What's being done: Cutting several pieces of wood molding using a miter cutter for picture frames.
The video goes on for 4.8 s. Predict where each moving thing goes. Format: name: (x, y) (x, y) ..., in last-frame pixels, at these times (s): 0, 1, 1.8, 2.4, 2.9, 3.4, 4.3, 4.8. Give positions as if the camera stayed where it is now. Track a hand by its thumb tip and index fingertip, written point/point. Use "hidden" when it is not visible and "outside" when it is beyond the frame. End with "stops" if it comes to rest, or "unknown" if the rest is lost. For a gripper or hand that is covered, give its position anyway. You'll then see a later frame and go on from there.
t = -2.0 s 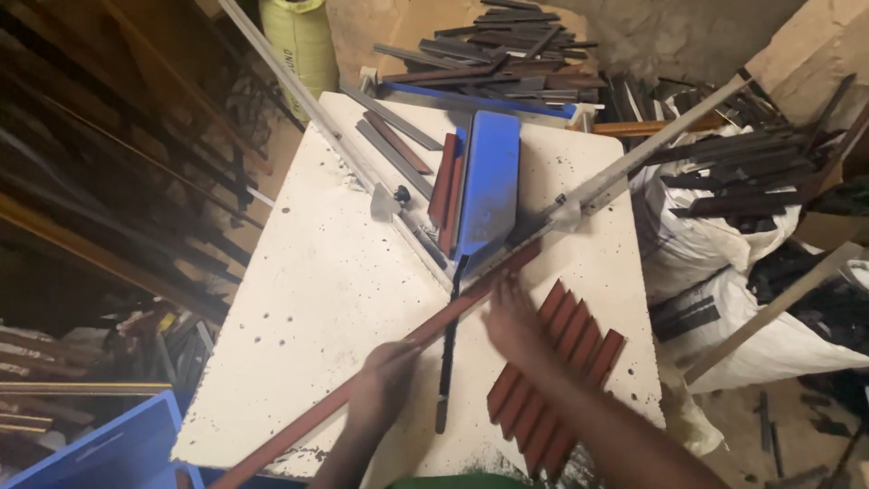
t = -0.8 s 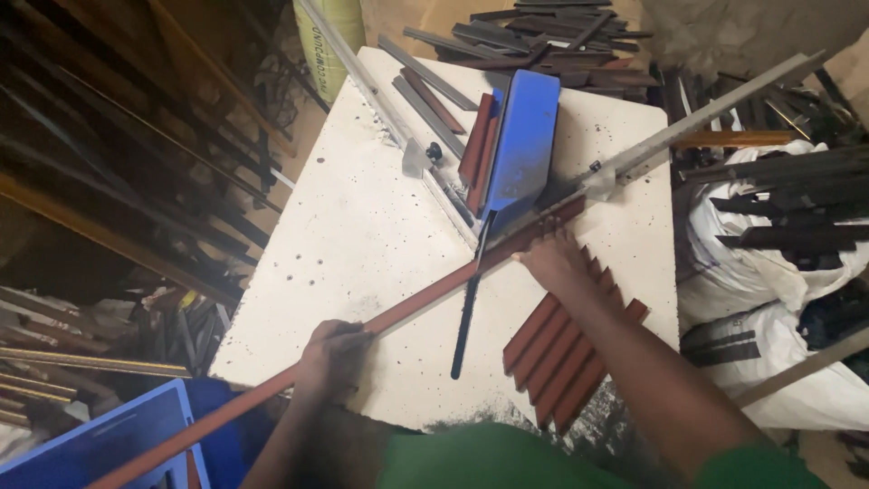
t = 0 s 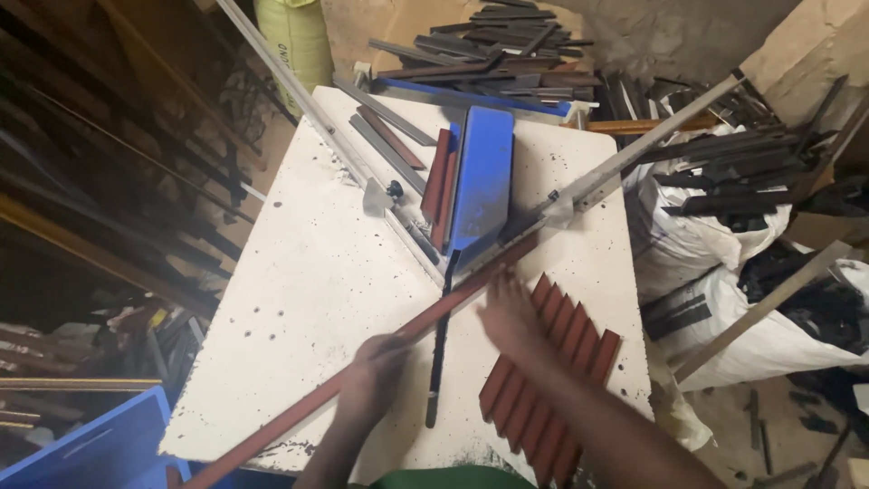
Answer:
long red-brown molding strip: (364, 367) (316, 373) (353, 386) (349, 364) (311, 379) (272, 420) (349, 370) (343, 360)
short red-brown molding piece: hidden hidden hidden hidden hidden (505, 337) (503, 371) (503, 371)
short red-brown molding piece: hidden hidden (511, 351) (507, 379) stops
left hand: (400, 360)/(408, 350) (300, 373)/(335, 360) (422, 355)/(432, 345) (329, 405)/(345, 367) (306, 372)/(340, 363) (347, 382)/(355, 368) (323, 414)/(334, 380) (317, 382)/(335, 367)
right hand: (475, 309)/(496, 272) (482, 269)/(510, 245) (461, 338)/(481, 300) (488, 281)/(510, 250) (486, 269)/(513, 252) (489, 342)/(500, 305) (487, 288)/(511, 251) (484, 271)/(515, 252)

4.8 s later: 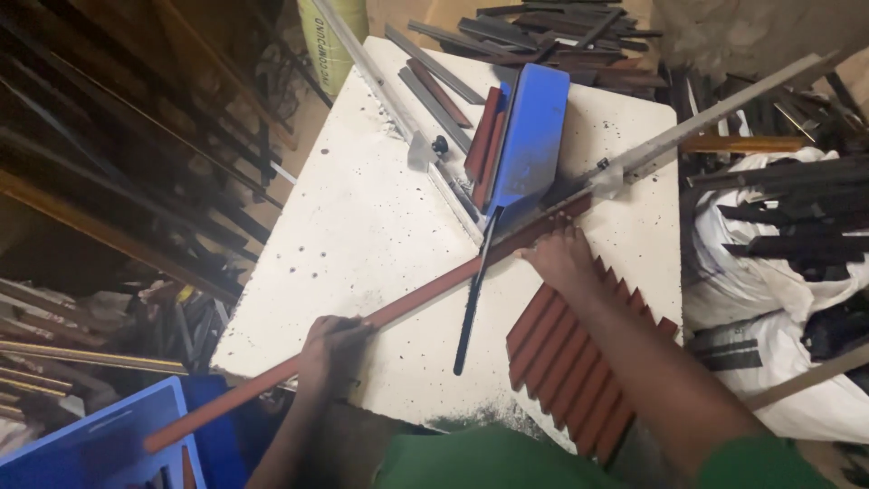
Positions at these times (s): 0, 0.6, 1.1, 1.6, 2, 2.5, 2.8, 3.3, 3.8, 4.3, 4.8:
long red-brown molding strip: (372, 322) (321, 369) (430, 316) (449, 293) (457, 285) (416, 316) (459, 310) (521, 258) (521, 254) (534, 237) (522, 268)
short red-brown molding piece: hidden hidden hidden hidden hidden (516, 295) (531, 318) stops
short red-brown molding piece: hidden (534, 297) (535, 330) stops
left hand: (347, 338)/(365, 327) (368, 356)/(379, 338) (432, 323)/(439, 314) (373, 347)/(386, 325) (359, 330)/(379, 322) (372, 353)/(384, 335) (426, 332)/(431, 322) (400, 293)/(400, 281) (333, 326)/(329, 306) (328, 319)/(324, 303) (330, 326)/(328, 307)
right hand: (517, 253)/(549, 238) (511, 325)/(526, 285) (509, 293)/(537, 260) (519, 267)/(551, 238) (517, 261)/(552, 248) (542, 287)/(521, 275) (592, 352)/(550, 318) (517, 281)/(531, 252) (515, 269)/(547, 259) (514, 263)/(546, 257) (570, 238)/(566, 235)

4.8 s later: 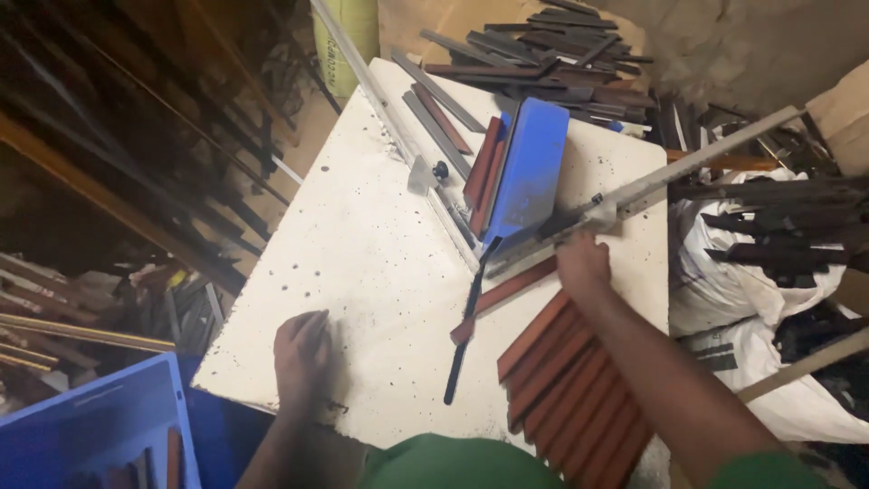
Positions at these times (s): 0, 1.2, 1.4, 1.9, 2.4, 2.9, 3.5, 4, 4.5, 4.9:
long red-brown molding strip: (519, 283) (441, 270) (434, 269) (438, 253) (434, 238) (352, 310) (281, 284) stops
short red-brown molding piece: (532, 333) (532, 333) (532, 333) (532, 333) (541, 330) (491, 320) (438, 270) (430, 248) (425, 220) (386, 237)
short red-brown molding piece: (543, 346) (543, 346) (543, 346) (543, 346) (543, 346) (543, 346) (543, 346) (543, 346) (543, 346) (534, 331)
left hand: (327, 333)/(325, 314) (444, 274)/(452, 243) (457, 286)/(443, 234) (459, 267)/(442, 220) (443, 271)/(444, 221) (399, 344)/(396, 295) (454, 286)/(448, 256) (445, 270)/(440, 229) (451, 242)/(436, 199) (441, 267)/(429, 231)
right hand: (569, 256)/(565, 253) (624, 422)/(632, 390) (628, 417)/(642, 378) (614, 379)/(617, 354) (595, 292)/(576, 281) (556, 333)/(559, 319) (548, 354)/(547, 342) (589, 371)/(590, 356) (588, 342)/(587, 328) (580, 292)/(566, 284)

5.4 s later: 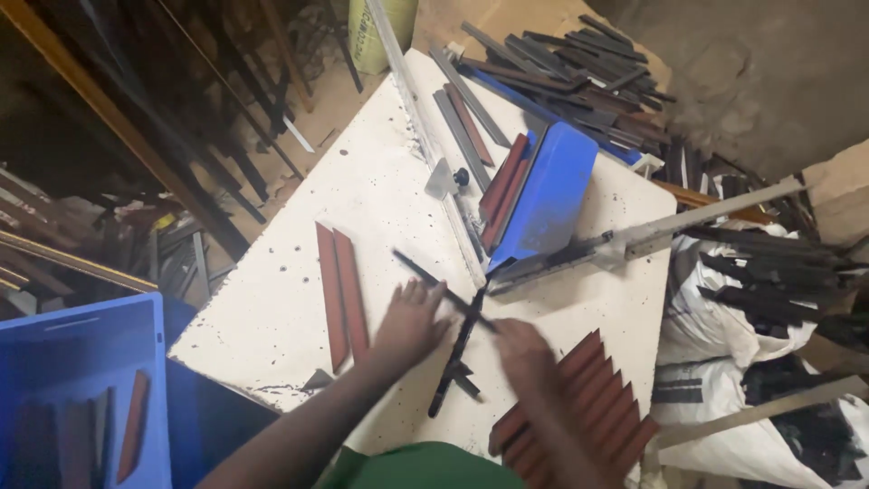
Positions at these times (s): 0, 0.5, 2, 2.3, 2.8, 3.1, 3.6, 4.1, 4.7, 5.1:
short red-brown molding piece: (445, 292) (457, 264) (370, 305) (371, 290) stops
short red-brown molding piece: (543, 391) (543, 391) (500, 298) (457, 288) (461, 253) (467, 243) (465, 232) (364, 305) (352, 264) (352, 264)
short red-brown molding piece: (554, 407) (554, 407) (554, 407) (554, 407) (554, 407) (554, 407) (552, 368) (533, 321) (446, 263) (455, 241)
left hand: (446, 319)/(435, 284) (441, 263)/(454, 234) (399, 325)/(390, 292) (454, 303)/(444, 269) (446, 264)/(446, 222) (461, 263)/(453, 206) (461, 262)/(451, 201) (370, 323)/(364, 282) (440, 269)/(447, 239) (455, 271)/(447, 212)
right hand: (506, 340)/(505, 327) (608, 395)/(612, 381) (548, 337)/(548, 311) (517, 347)/(526, 324) (602, 409)/(618, 386) (620, 385)/(637, 361) (583, 350)/(570, 327) (570, 345)/(570, 320) (582, 383)/(595, 361) (596, 402)/(613, 376)

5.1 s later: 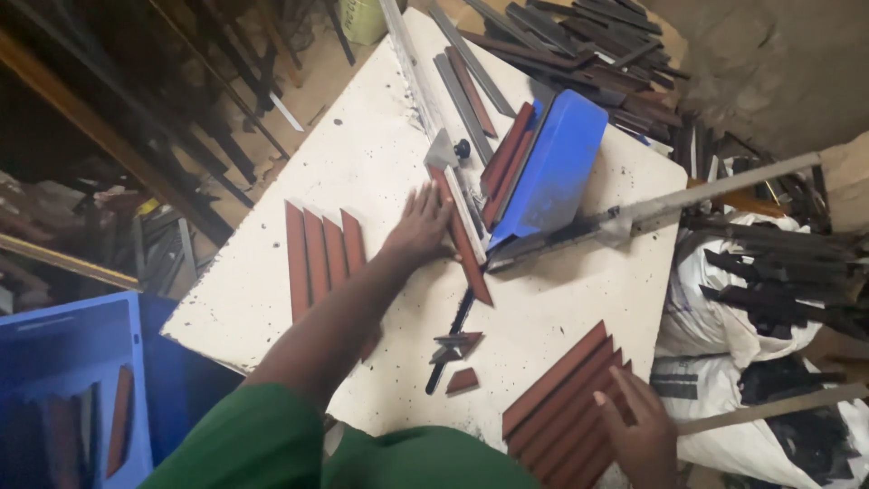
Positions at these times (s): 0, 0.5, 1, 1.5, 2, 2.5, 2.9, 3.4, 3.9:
short red-brown molding piece: (460, 239) (457, 223) (396, 308) (342, 299) stops
short red-brown molding piece: (554, 375) (554, 375) (545, 362) (447, 292) (448, 248) (454, 232) (426, 257) (356, 288) (356, 288)
short red-brown molding piece: (562, 393) (562, 393) (562, 393) (562, 393) (562, 393) (562, 393) (549, 418) (437, 302) (450, 257)
left hand: (456, 261)/(449, 200) (457, 245)/(451, 185) (413, 319)/(419, 271) (450, 293)/(442, 258) (449, 263)/(444, 211) (457, 239)/(449, 192) (441, 278)/(444, 227) (432, 307)/(425, 270) (435, 258)/(448, 230)
right hand: (598, 399)/(617, 373) (595, 367)/(597, 339) (586, 351)/(580, 329) (509, 343)/(513, 320) (588, 395)/(601, 372) (612, 399)/(617, 382) (599, 362)/(583, 348) (489, 333)/(493, 313) (577, 397)/(590, 379)

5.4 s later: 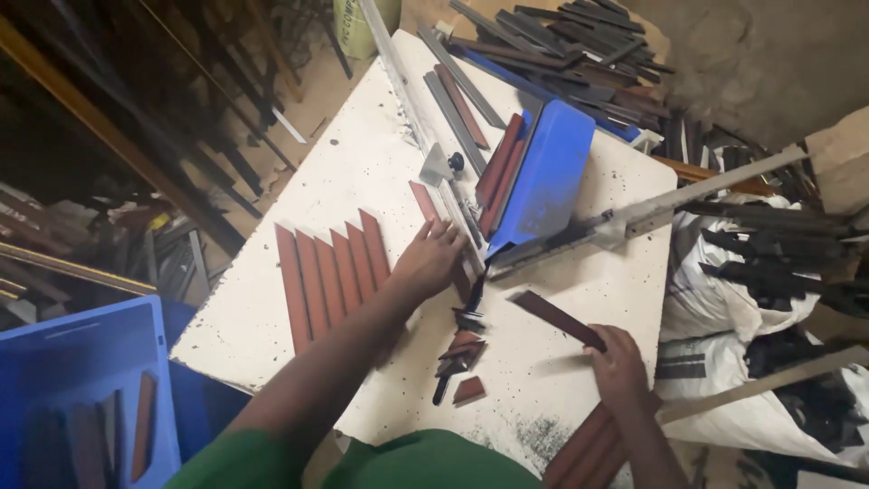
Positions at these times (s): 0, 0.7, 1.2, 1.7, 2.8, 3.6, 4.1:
short red-brown molding piece: (443, 244) (380, 244) (380, 244) (380, 244) (380, 244) hidden hidden
short red-brown molding piece: (558, 319) (442, 239) (453, 248) (452, 241) (446, 217) stops
short red-brown molding piece: (580, 441) (580, 441) (580, 441) (580, 441) (571, 384) (531, 278) (510, 244)
left hand: (453, 256)/(458, 236) (446, 272)/(431, 243) (453, 251)/(449, 225) (449, 258)/(440, 206) (445, 233)/(437, 187) (421, 203)/(443, 198) (415, 202)/(439, 196)
right hand: (589, 351)/(593, 328) (535, 337)/(541, 313) (596, 409)/(601, 396) (611, 396)/(623, 374) (613, 365)/(599, 346) (588, 302)/(577, 283) (550, 274)/(537, 253)

